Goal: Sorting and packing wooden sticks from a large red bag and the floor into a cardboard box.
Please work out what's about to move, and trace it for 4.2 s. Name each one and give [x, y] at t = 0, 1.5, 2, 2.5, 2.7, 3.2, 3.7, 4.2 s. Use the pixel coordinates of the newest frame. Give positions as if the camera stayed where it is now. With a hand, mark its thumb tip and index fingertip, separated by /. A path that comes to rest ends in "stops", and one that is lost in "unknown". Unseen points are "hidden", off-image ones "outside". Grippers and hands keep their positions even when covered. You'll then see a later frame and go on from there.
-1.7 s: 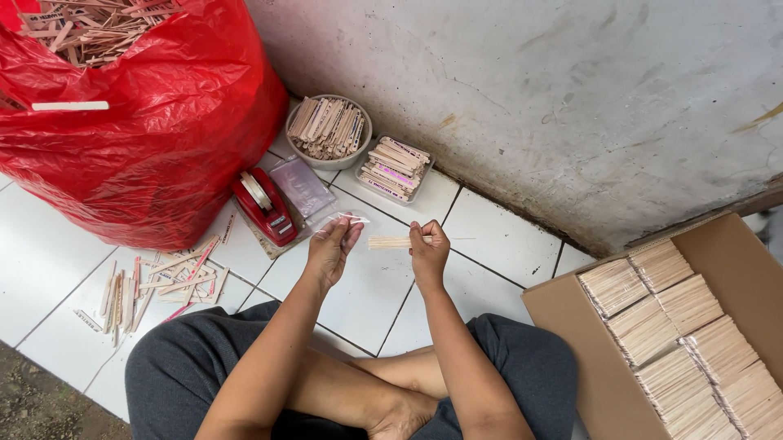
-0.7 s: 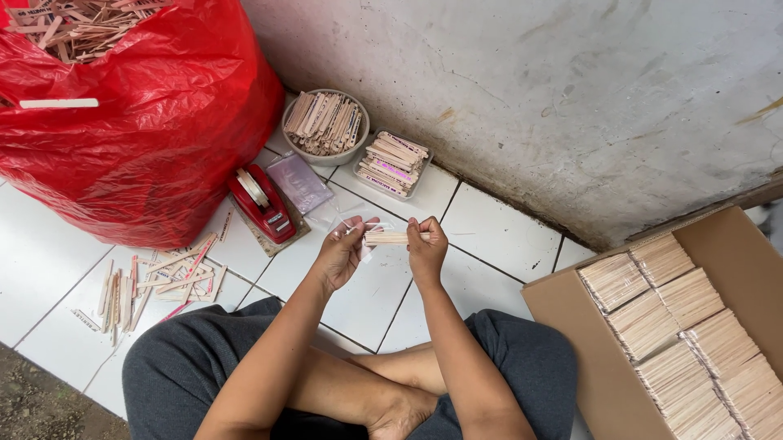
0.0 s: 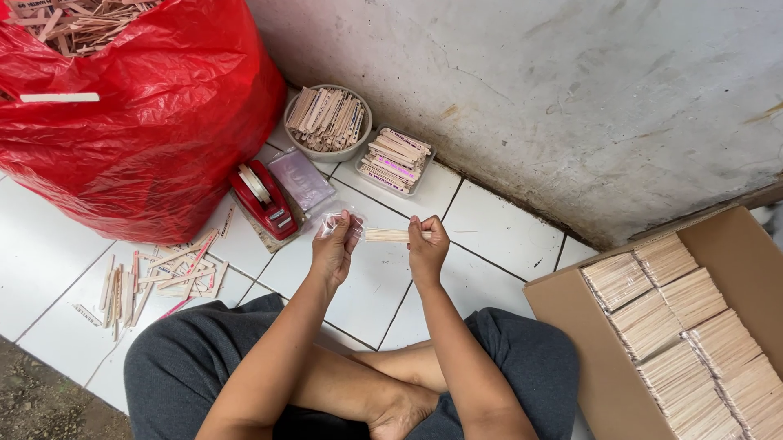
small clear plastic bag: [339, 225] [342, 218] [352, 223] [348, 223] [359, 228] [355, 221] [336, 222] [334, 222]
thin stack of wooden sticks: [398, 235] [415, 226] [422, 225] [413, 230] [394, 235] [372, 236] [334, 233] [302, 226]
left hand: [343, 210]/[343, 220] [367, 223]/[377, 233] [369, 223]/[387, 237] [365, 220]/[389, 232] [382, 228]/[393, 235] [362, 216]/[370, 218] [334, 209]/[341, 209] [328, 208]/[346, 212]
right hand: [412, 218]/[414, 233] [432, 215]/[430, 233] [436, 209]/[437, 230] [425, 212]/[424, 229] [406, 219]/[406, 233] [382, 233]/[385, 245] [356, 256]/[352, 240] [351, 253]/[352, 260]

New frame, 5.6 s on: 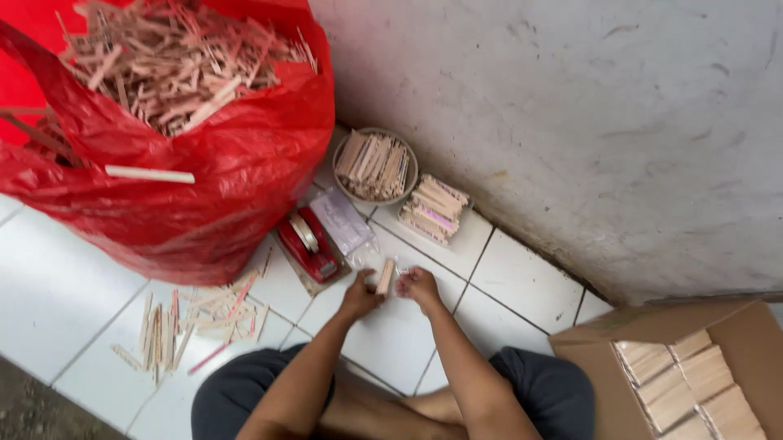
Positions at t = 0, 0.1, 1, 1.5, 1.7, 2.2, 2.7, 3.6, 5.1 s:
loose heap of wooden sticks: hidden hidden hidden hidden hidden [233, 135] [226, 132] [182, 34] [433, 286]
left hand: [383, 297]/[372, 273] [381, 298]/[369, 277] [233, 184]/[213, 167] [236, 183]/[209, 172] [238, 184]/[209, 175] [242, 185]/[215, 179] [223, 173]/[194, 166] [193, 100]/[128, 41] [195, 85]/[171, 89]
right hand: [402, 274]/[401, 275] [402, 271]/[402, 275] [247, 156]/[222, 87] [222, 135]/[190, 74] [235, 111]/[206, 78] [247, 106]/[216, 85] [238, 97]/[209, 78] [207, 52]/outside [468, 327]/[442, 297]

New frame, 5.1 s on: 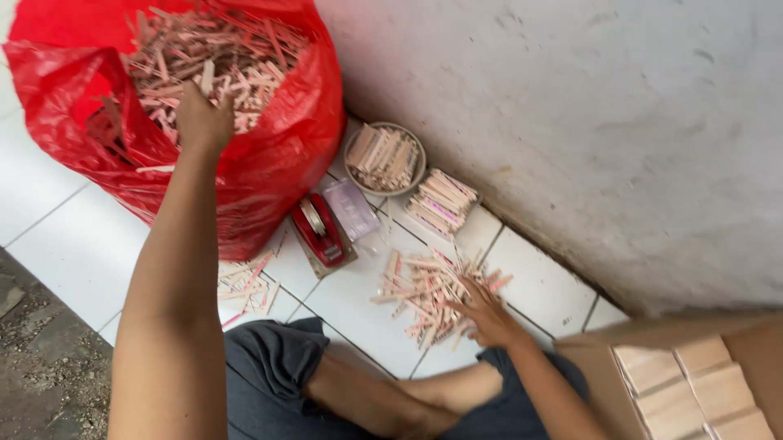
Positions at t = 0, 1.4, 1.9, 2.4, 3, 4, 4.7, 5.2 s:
loose heap of wooden sticks: [438, 291] [445, 299] [445, 299] [445, 299] [445, 299] [445, 299] [455, 274] [456, 272]
large handful of wooden sticks: hidden hidden [228, 89] [227, 82] [216, 69] [449, 264] hidden hidden
left hand: [224, 94]/[203, 97] [246, 91]/[237, 64] [236, 91]/[249, 59] [233, 87]/[242, 69] [193, 82]/[202, 61] [437, 294]/[438, 282] [456, 290]/[487, 281] [419, 303]/[413, 264]

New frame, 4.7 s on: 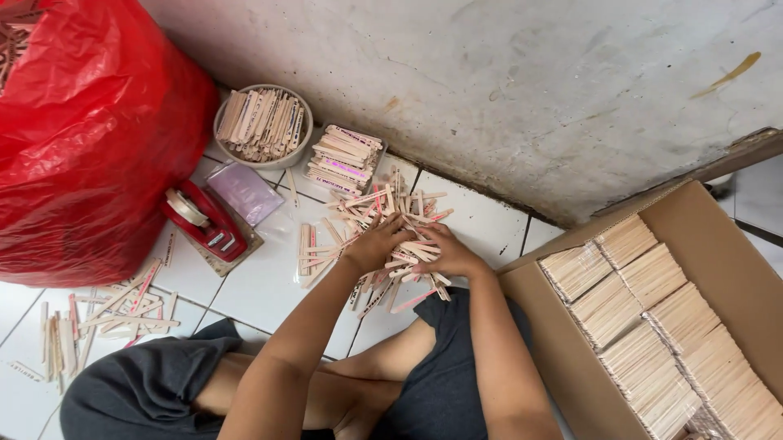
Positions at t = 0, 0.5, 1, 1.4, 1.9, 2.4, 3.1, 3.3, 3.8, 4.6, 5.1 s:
small clear plastic bag: [311, 252] [311, 252] [311, 252] [311, 252] [290, 246] [262, 255] [281, 272] stops
thin stack of wooden sticks: [307, 249] [307, 249] [307, 249] [307, 249] [290, 245] [285, 255] [278, 270] stops
loose heap of wooden sticks: [385, 238] [382, 236] [413, 224] [423, 219] [426, 229] [423, 220] [430, 225] stops
thick bundle of wooden sticks: hidden hidden hidden hidden hidden hidden [434, 206] [423, 212] [365, 219] [340, 249] [323, 248]
left hand: [385, 254]/[413, 237] [351, 277]/[335, 238] [399, 269]/[402, 250] [407, 251]/[401, 233] [306, 259]/[309, 243] [284, 249]/[288, 238] [442, 225]/[421, 202] [429, 233]/[413, 211] [371, 213]/[379, 205] [351, 240]/[350, 236] [338, 234]/[338, 233]
right hand: [414, 272]/[418, 230] [395, 275]/[400, 212] [433, 241]/[426, 212] [411, 235]/[411, 207] [394, 233]/[410, 195] [416, 221]/[422, 198] [432, 226]/[448, 215] [416, 235]/[423, 209] [374, 258]/[370, 221] [346, 243]/[334, 236] [341, 280]/[340, 231]

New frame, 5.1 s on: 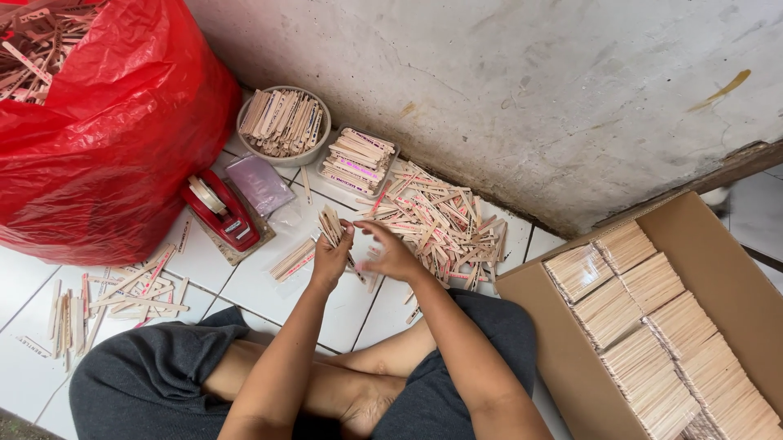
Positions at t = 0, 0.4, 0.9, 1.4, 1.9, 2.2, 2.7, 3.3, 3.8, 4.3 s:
thick bundle of wooden sticks: [336, 238] [323, 229] [306, 237] [315, 239] [338, 243] [344, 238] [325, 238] [332, 243] [325, 243] [316, 252]
left hand: [352, 226]/[352, 225] [329, 210]/[338, 227] [297, 212]/[310, 226] [322, 220]/[328, 233] [350, 245]/[340, 236] [355, 247]/[342, 226] [317, 227]/[336, 221] [357, 238]/[345, 236] [338, 232]/[336, 242] [308, 224]/[314, 238]
right hand: [353, 269]/[354, 223] [340, 261]/[342, 247] [366, 239]/[350, 226] [347, 245]/[340, 228] [330, 247]/[328, 226] [338, 239]/[339, 210] [337, 274]/[340, 217] [359, 257]/[348, 204] [344, 251]/[334, 226] [374, 259]/[376, 247]

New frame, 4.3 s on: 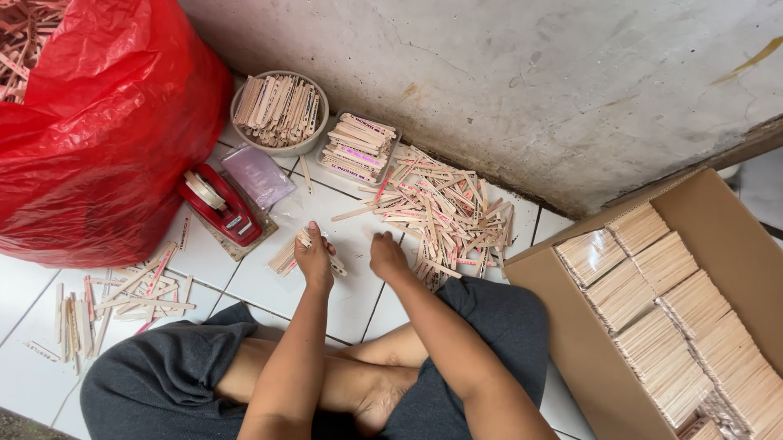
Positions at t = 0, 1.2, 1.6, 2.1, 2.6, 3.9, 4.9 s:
thick bundle of wooden sticks: [319, 251] [338, 244] [333, 245] [343, 245] [339, 242] [345, 246] [338, 251]
few wooden sticks: hidden [360, 230] [334, 229] hidden hidden hidden hidden
left hand: [310, 222]/[317, 236] [354, 231]/[347, 232] [347, 228]/[347, 230] [368, 237]/[357, 239] [362, 235]/[351, 238] [367, 242]/[358, 241] [344, 227]/[343, 232]
right hand: [379, 255]/[381, 241] [370, 244]/[365, 248] [352, 254]/[354, 251] [363, 253]/[352, 207] [368, 257]/[343, 224] [363, 271]/[358, 224] [346, 256]/[344, 242]

